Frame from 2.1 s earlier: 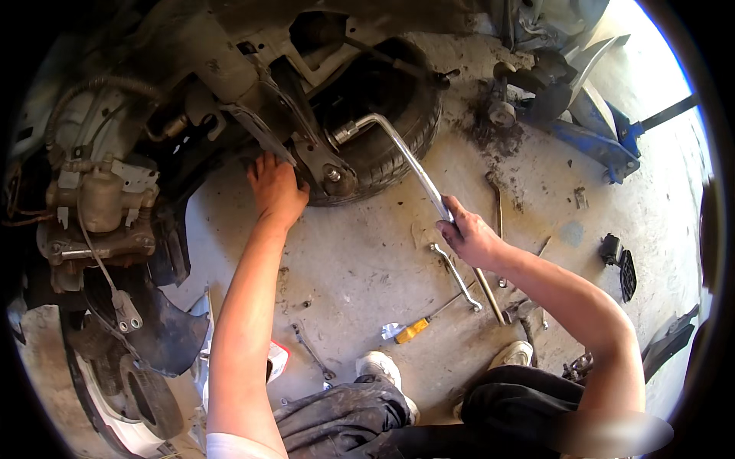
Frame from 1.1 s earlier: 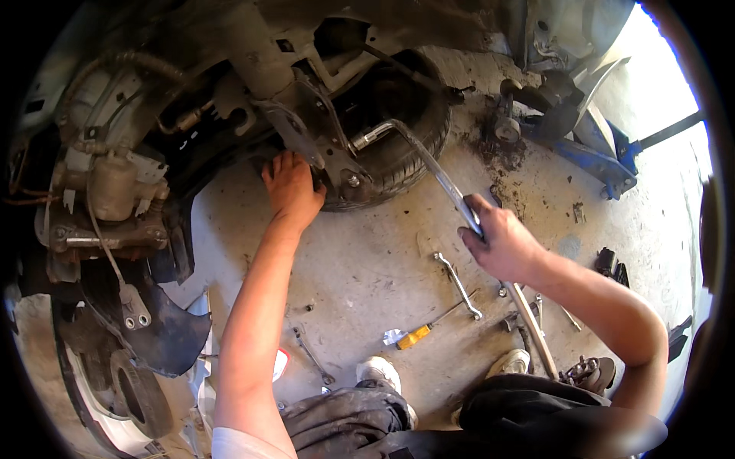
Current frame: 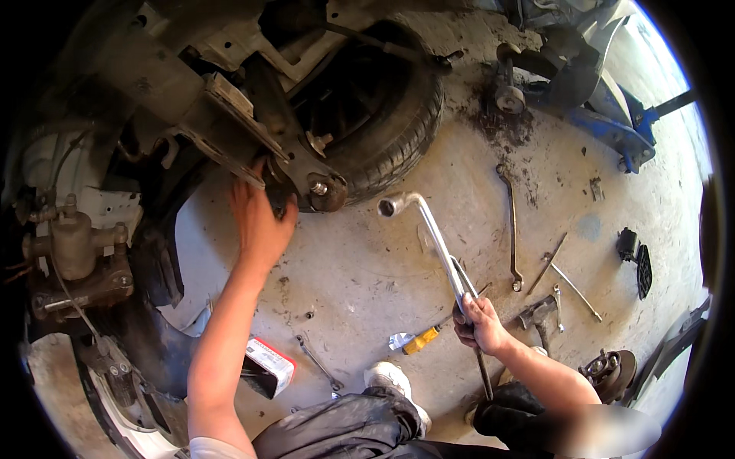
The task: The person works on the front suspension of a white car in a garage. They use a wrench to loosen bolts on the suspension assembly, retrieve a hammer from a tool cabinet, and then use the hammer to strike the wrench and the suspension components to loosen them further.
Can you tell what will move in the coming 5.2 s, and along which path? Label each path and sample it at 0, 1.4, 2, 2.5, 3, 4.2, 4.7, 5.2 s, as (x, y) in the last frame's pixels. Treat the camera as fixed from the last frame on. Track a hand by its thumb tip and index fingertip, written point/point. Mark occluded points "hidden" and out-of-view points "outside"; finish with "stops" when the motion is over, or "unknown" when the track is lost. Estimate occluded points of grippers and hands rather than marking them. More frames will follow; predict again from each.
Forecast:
L-shaped chrome socket wrench: (451, 273) (399, 329) (415, 333) (410, 335) stops
long tarnished offset box wrench: (512, 226) (512, 226) (517, 222) (454, 221) (439, 200) (375, 198) (377, 196) (379, 203)
left hand: (288, 195)/(260, 164) (365, 340)/(357, 323) (343, 302)/(334, 296) (346, 307)/(334, 296) (347, 311)/(335, 299) (346, 314)/(337, 304) (347, 312)/(338, 301) (284, 194)/(265, 159)
right hand: (465, 292)/(466, 321) (382, 334)/(390, 330) (509, 252)/(519, 240) (458, 299)/(458, 279) (450, 261)/(453, 229) (411, 274)/(405, 220) (402, 270)/(399, 223) (403, 266)/(414, 233)

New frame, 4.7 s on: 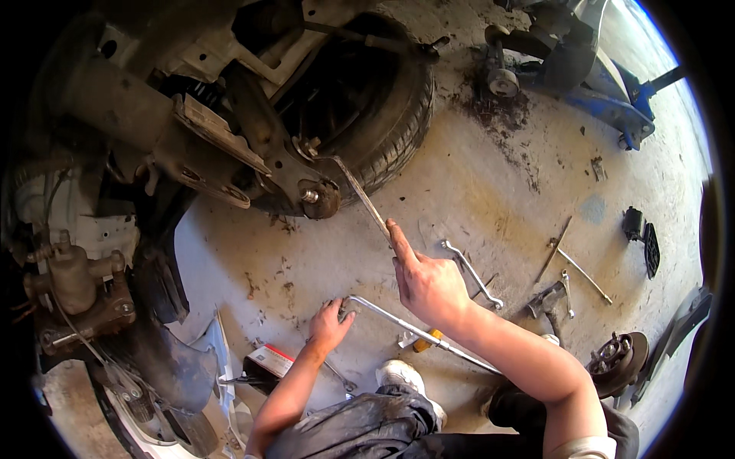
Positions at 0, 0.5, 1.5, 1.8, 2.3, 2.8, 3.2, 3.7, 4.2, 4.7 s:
L-shaped chrome socket wrench: (418, 330) (415, 334) (415, 334) (415, 334) (415, 334) (394, 318) (381, 297) (376, 293) (383, 288) (372, 288)
long tarnished offset box wrench: (367, 203) (373, 204) (362, 199) (455, 182) (495, 226) stops
left hand: (353, 314)/(343, 303) (277, 203)/(253, 169) (285, 188)/(273, 176) (284, 184)/(273, 166) (307, 255)/(277, 224) (352, 309)/(340, 296) (353, 310)/(343, 301) (361, 312)/(353, 306) (360, 309)/(355, 304) (346, 305)/(345, 308)
right hand: (403, 271)/(396, 224) (404, 266)/(413, 231) (379, 241)/(387, 238) (450, 219)/(454, 221) (451, 271)/(450, 249) (381, 313)/(394, 314) (375, 292)/(389, 292) (374, 283)/(389, 303) (376, 283)/(389, 301) (363, 283)/(376, 295)

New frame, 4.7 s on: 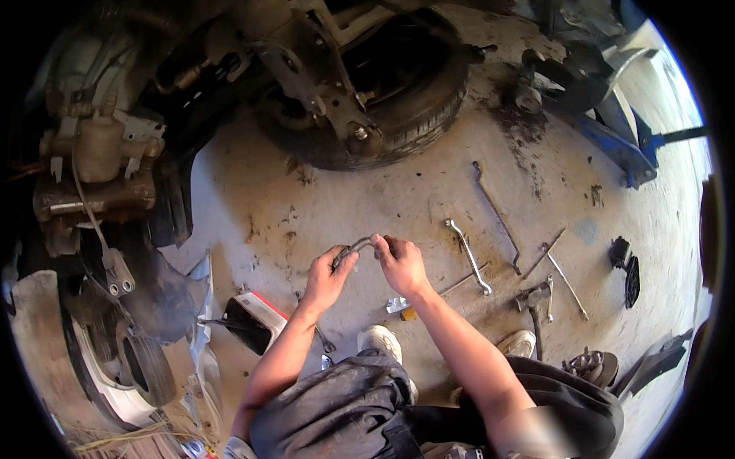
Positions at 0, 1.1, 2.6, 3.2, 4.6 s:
L-shaped chrome socket wrench: (379, 246) (418, 307) hidden hidden hidden
left hand: (354, 254)/(350, 260) (351, 385)/(349, 371) unknown
right hand: (375, 237)/(381, 254) (369, 216)/(383, 211) unknown

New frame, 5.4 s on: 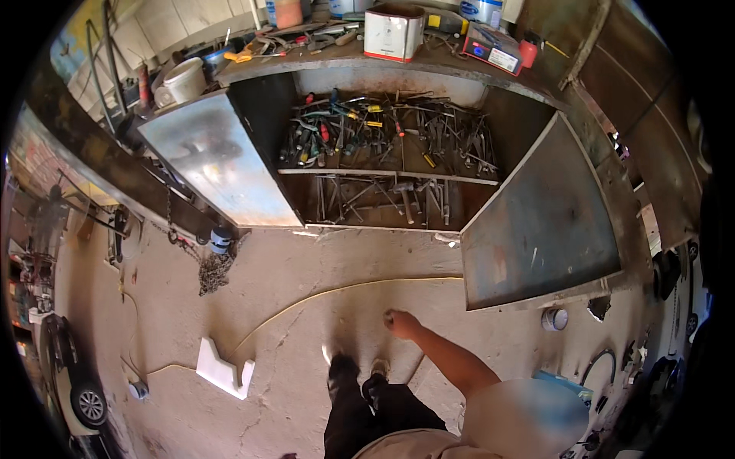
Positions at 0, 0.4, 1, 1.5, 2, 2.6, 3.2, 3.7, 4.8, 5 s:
large silver double-ended box wrench: hidden hidden hidden hidden hidden hidden hidden hidden (384, 106) (373, 147)
left hand: (294, 452)/(298, 452) (284, 366)/(287, 369) (332, 350)/(332, 352) (327, 373)/(330, 375) (332, 364)/(335, 365) (324, 367)/(328, 367) (334, 370)/(336, 372) (363, 368)/(365, 369) (341, 363)/(345, 364) (333, 350)/(335, 350)
right hand: (384, 322)/(386, 316) (419, 244)/(426, 236) (438, 161)/(450, 152) (374, 154)/(382, 140) (319, 167)/(316, 152) (336, 170)/(338, 148) (355, 136)/(368, 135) (378, 114)/(381, 110) (416, 89)/(415, 100) (410, 114)/(410, 118)

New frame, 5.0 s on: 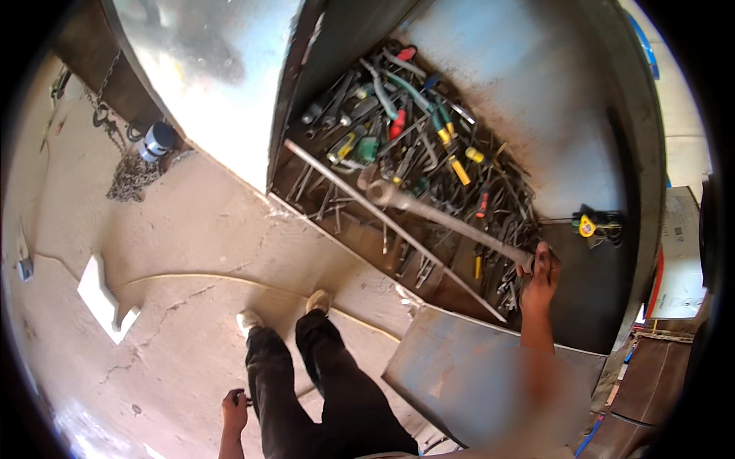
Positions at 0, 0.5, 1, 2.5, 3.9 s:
large silver double-ended box wrench: (452, 224) (325, 319) (369, 241) hidden hidden
left hand: (242, 395)/(244, 391) (234, 405)/(236, 402) (242, 412)/(244, 410) (237, 409)/(239, 407) (238, 401)/(240, 399)
right hand: (539, 251)/(530, 249) (455, 293)/(427, 300) (461, 265)/(457, 266) (321, 131)/(329, 110) (368, 133)/(380, 125)

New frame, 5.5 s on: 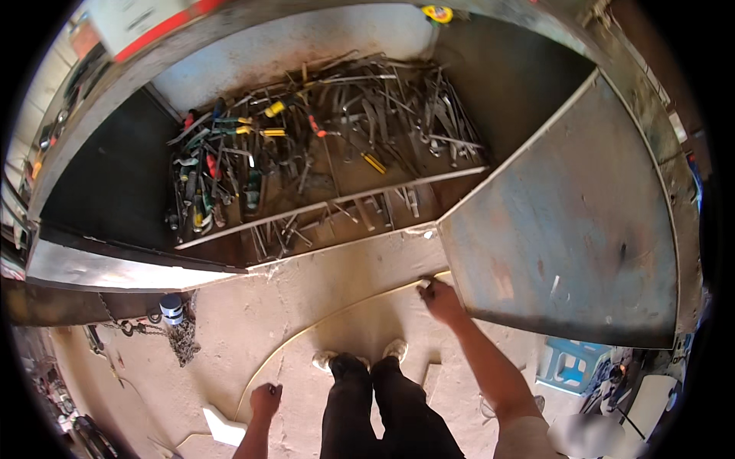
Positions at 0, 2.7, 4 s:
left hand: (278, 389)/(272, 381) (363, 115)/(347, 113) unknown

